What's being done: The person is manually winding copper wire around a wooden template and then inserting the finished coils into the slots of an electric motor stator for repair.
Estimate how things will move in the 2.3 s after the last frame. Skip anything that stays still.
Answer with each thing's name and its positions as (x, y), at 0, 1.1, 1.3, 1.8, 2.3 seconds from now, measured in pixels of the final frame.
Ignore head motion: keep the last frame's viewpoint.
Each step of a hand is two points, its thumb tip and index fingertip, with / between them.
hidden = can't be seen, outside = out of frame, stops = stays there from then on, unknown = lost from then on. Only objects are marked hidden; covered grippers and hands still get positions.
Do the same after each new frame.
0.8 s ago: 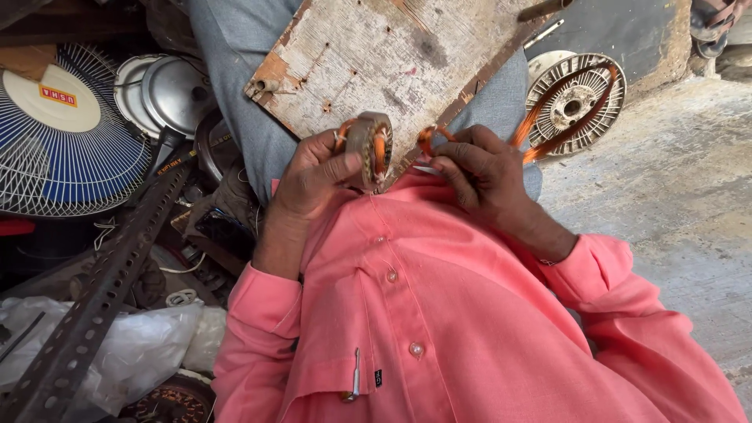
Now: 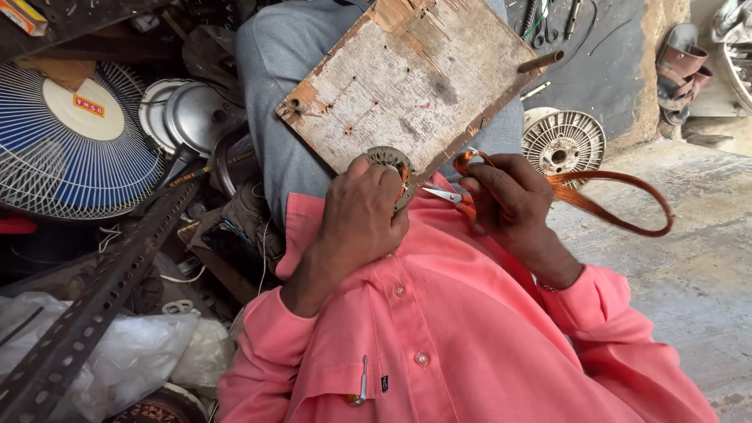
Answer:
copper wire coil: (570, 194) (590, 148) (571, 136) (589, 136) (583, 132)
left hand: (402, 207)/(390, 193) (447, 175)/(452, 162) (443, 167)/(446, 160) (371, 176)/(351, 129) (421, 203)/(413, 198)
right hand: (464, 178)/(470, 164) (449, 203)/(446, 183) (449, 205)/(443, 184) (468, 199)/(437, 174) (469, 204)/(448, 186)

